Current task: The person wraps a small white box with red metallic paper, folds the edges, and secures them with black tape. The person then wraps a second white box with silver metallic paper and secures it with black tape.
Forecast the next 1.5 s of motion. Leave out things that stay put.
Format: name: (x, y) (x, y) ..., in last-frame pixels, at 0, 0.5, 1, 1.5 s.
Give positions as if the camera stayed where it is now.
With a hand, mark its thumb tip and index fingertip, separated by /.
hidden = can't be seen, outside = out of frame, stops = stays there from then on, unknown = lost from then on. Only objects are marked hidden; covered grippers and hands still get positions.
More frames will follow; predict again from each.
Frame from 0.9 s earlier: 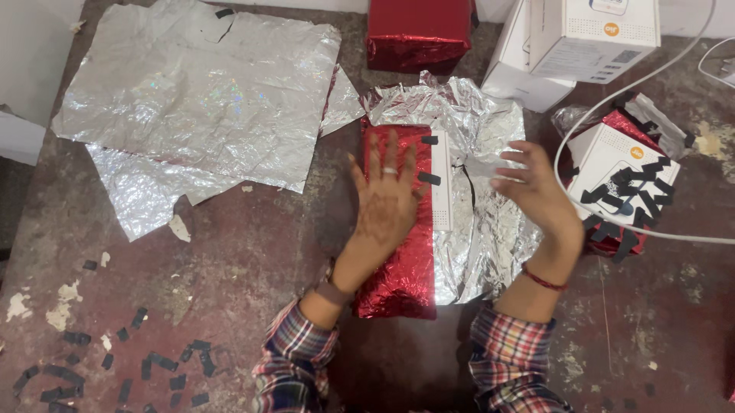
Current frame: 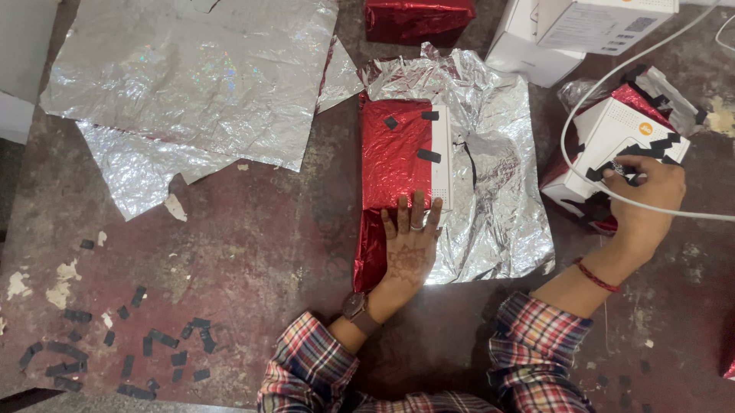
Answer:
small piece of black tape: hidden hidden (610, 178) (581, 172)
right hand: (608, 178)/(625, 163) (626, 183)/(633, 165) (609, 178)/(618, 172) (592, 171)/(591, 160)

